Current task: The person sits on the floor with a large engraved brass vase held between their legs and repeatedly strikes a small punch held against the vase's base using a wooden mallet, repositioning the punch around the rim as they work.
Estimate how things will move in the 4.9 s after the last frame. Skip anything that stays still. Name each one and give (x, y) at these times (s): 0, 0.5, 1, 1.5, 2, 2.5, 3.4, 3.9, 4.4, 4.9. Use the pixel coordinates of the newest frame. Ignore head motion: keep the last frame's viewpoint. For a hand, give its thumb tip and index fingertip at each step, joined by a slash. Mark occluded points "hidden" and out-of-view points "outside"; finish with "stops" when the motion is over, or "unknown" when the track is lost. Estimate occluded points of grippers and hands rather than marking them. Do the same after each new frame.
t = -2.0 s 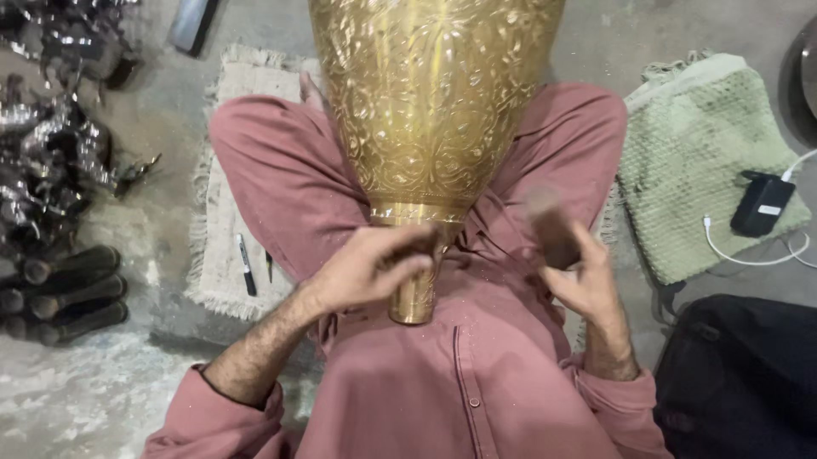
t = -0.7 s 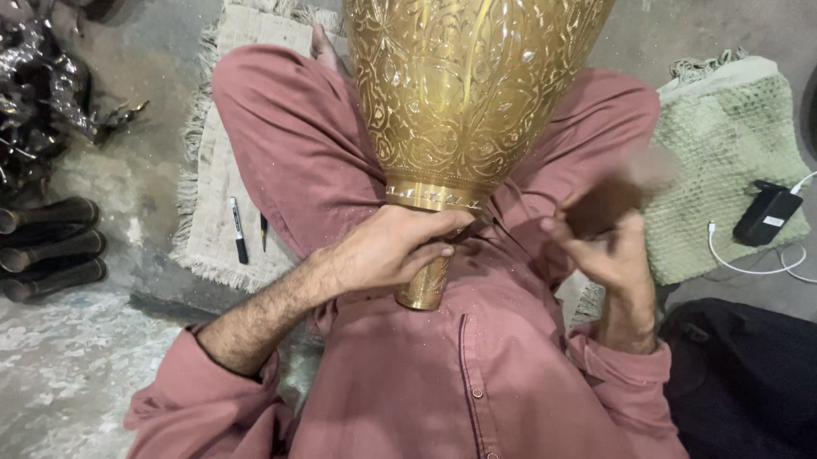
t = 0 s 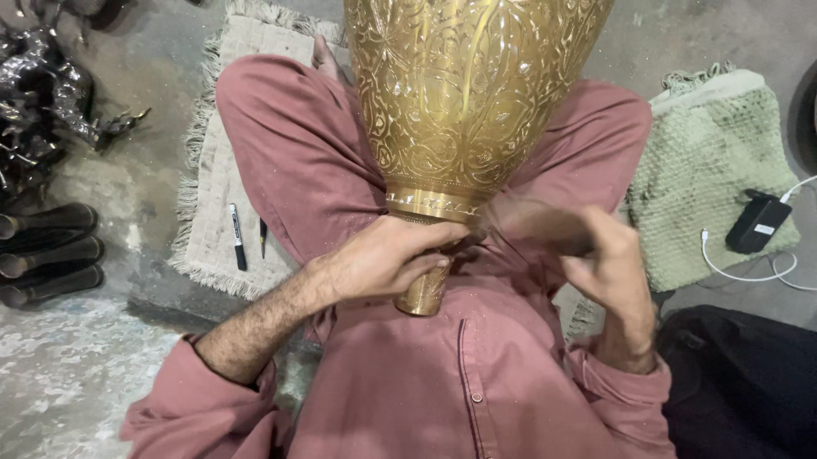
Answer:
wooden mallet stick: (555, 229) (536, 210) (526, 194) (543, 206) (552, 208) (568, 190) (550, 214) (518, 256) (502, 289) (533, 280)
small metal punch: (462, 242) (423, 249) (426, 244) (407, 264) (435, 250) (437, 237) hidden hidden hidden (418, 325)
left hand: (442, 267)/(465, 235) (438, 266)/(439, 232) (430, 271)/(425, 237) (437, 275)/(433, 258) (438, 269)/(443, 240) (445, 259)/(442, 223) (437, 267)/(436, 242) (412, 283)/(412, 261) (415, 322)/(420, 284) (423, 322)/(425, 286)
right hand: (565, 248)/(566, 215) (561, 224)/(556, 183) (529, 222)/(542, 182) (575, 214)/(559, 190) (577, 229)/(568, 185) (585, 213)/(588, 170) (581, 227)/(564, 191) (536, 282)/(540, 230) (543, 290)/(521, 245) (521, 279)/(516, 251)

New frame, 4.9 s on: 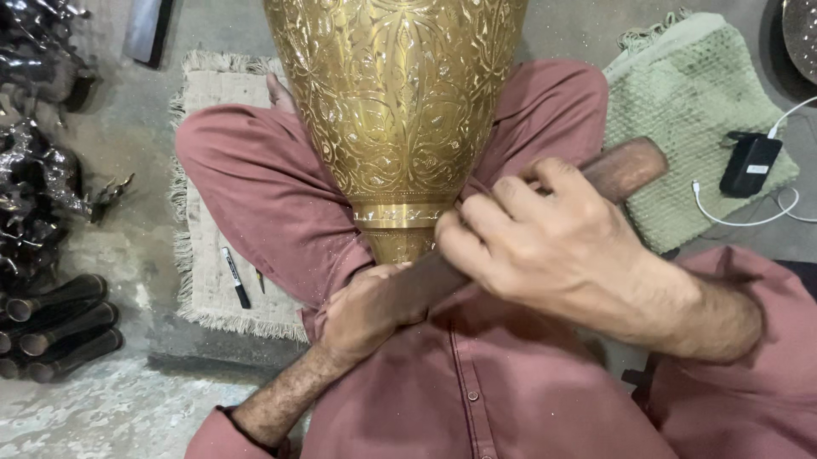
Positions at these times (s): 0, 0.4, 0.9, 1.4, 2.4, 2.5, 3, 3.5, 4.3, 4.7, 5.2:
wooden mallet stick: (492, 238) (485, 242) (488, 231) (508, 206) (530, 226) (528, 218) (505, 180) (508, 185) (506, 152) (509, 149) (513, 178)
small metal punch: (402, 314) (402, 298) (401, 278) (401, 259) (424, 265) (417, 258) (381, 227) (398, 242) (406, 233) (408, 231) (387, 250)
left hand: (409, 311)/(402, 272) (404, 312)/(391, 277) (404, 292)/(413, 277) (401, 272)/(409, 243) (426, 279)/(429, 252) (418, 274)/(425, 250) (391, 248)/(384, 212) (408, 254)/(407, 216) (411, 258)/(401, 219) (411, 256)/(400, 218) (408, 256)/(404, 234)
right hand: (480, 240)/(466, 210) (469, 235)/(458, 206) (495, 214)/(480, 193) (527, 216)/(513, 176) (553, 238)/(541, 195) (544, 239)/(537, 191) (527, 202)/(529, 166) (544, 195)/(526, 156) (528, 181)/(527, 145) (517, 191)/(531, 156) (530, 194)/(529, 160)

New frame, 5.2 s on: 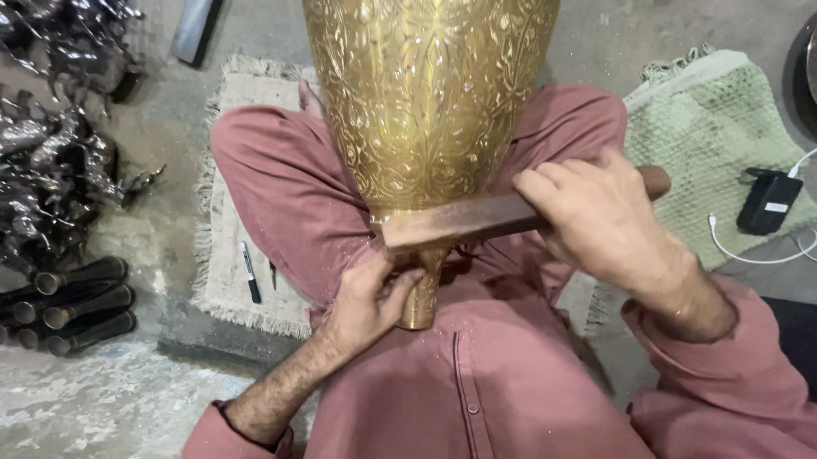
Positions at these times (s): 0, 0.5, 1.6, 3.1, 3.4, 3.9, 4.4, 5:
wooden mallet stick: (521, 210) (509, 222) (501, 302) (601, 274) (581, 248) (608, 226) (618, 264) (578, 319)
small metal punch: (393, 269) hidden (399, 302) (396, 234) (446, 248) (461, 259) (475, 276) (478, 308)
left hand: (414, 276)/(412, 255) (408, 282)/(407, 255) (416, 295)/(404, 281) (397, 256)/(396, 217) (435, 271)/(453, 236) (442, 282)/(465, 253) (437, 294)/(488, 269) (450, 302)/(492, 302)
right hand: (537, 227)/(538, 194) (529, 237)/(506, 189) (509, 272)/(497, 249) (531, 267)/(552, 242) (535, 273)/(548, 254) (550, 265)/(564, 243) (561, 275)/(578, 259) (544, 307)/(576, 289)

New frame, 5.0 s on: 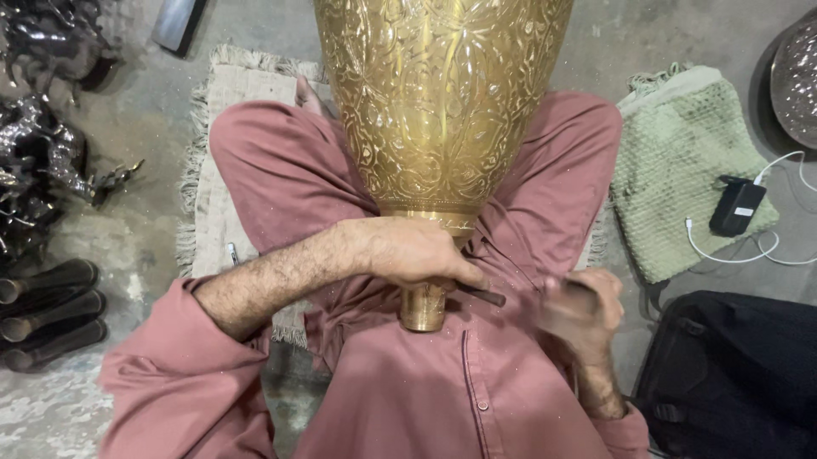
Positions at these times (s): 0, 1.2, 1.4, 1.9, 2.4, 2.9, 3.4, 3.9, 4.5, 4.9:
wooden mallet stick: (571, 303) (581, 248) (575, 226) (544, 215) (596, 228) (540, 200) (563, 169) (548, 201) (549, 218) (571, 230)
small metal punch: (479, 293) (460, 261) (447, 251) (429, 245) (445, 251) (444, 234) (452, 231) (454, 231) (451, 240) (461, 245)
left hand: (451, 288)/(492, 287) (434, 273)/(466, 255) (433, 269)/(452, 242) (425, 267)/(433, 234) (428, 270)/(446, 242) (438, 259)/(446, 225) (440, 258)/(447, 223) (442, 257)/(451, 221) (441, 263)/(456, 232) (447, 266)/(467, 241)
right hand: (537, 292)/(569, 275) (560, 257)/(576, 237) (556, 242)/(575, 216) (558, 237)/(575, 203) (595, 245)/(588, 207) (563, 224)/(572, 197) (549, 210)/(555, 182) (554, 216)/(555, 182) (567, 234)/(571, 207) (553, 241)/(566, 222)

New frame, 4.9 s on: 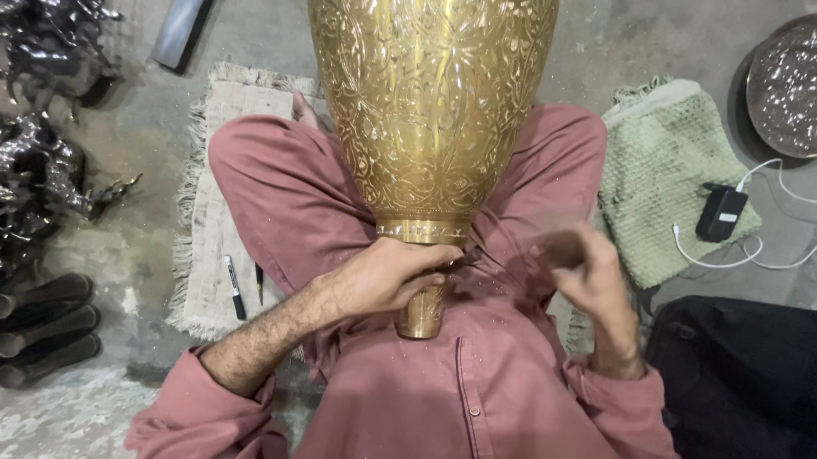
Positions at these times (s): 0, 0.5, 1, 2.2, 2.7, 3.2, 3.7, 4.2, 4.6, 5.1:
wooden mallet stick: (558, 245) (553, 271) (572, 313) (562, 341) (613, 310) (569, 225) (519, 240) (549, 250) (547, 258) (560, 273)
small metal punch: (453, 261) (468, 273) (474, 303) (460, 325) (402, 246) (413, 239) (457, 246) (468, 248) (474, 254) (481, 268)
left hand: (440, 282)/(459, 258) (445, 291)/(477, 269) (431, 300)/(489, 297) (423, 309)/(471, 326) (406, 269)/(414, 238) (417, 265)/(413, 228) (435, 265)/(461, 235) (442, 257)/(470, 243) (444, 262)/(480, 250) (442, 264)/(488, 260)
right hand: (542, 255)/(553, 237) (548, 276)/(568, 259) (553, 301)/(570, 288) (555, 325)/(579, 311) (544, 294)/(571, 279) (523, 257)/(540, 244) (517, 266)/(534, 248) (551, 267)/(567, 246) (550, 270)/(564, 253) (549, 279)/(567, 264)

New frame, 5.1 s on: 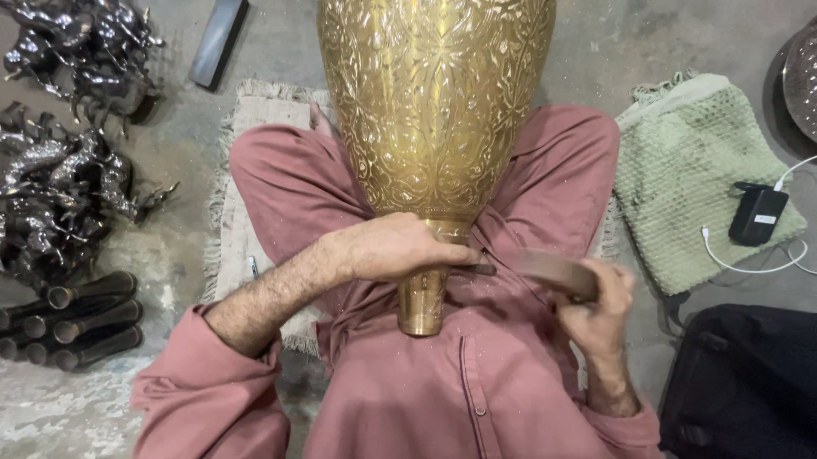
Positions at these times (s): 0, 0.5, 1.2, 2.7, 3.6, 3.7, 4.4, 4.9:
wooden mallet stick: (564, 275) (617, 299) (562, 263) (608, 247) (583, 281) (576, 277) (548, 258) (582, 276)
small metal punch: (475, 268) (469, 271) (474, 255) (469, 253) (462, 268) (464, 267) (461, 257) (466, 262)
left hand: (436, 264)/(482, 259) (432, 266)/(479, 262) (428, 264)/(475, 249) (430, 264)/(477, 251) (409, 272)/(464, 261) (417, 272)/(466, 261) (420, 265)/(465, 249) (411, 271)/(466, 256)
right hand: (554, 282)/(571, 265) (560, 283)/(578, 268) (554, 270)/(568, 257) (543, 266)/(563, 251) (555, 276)/(583, 260) stops

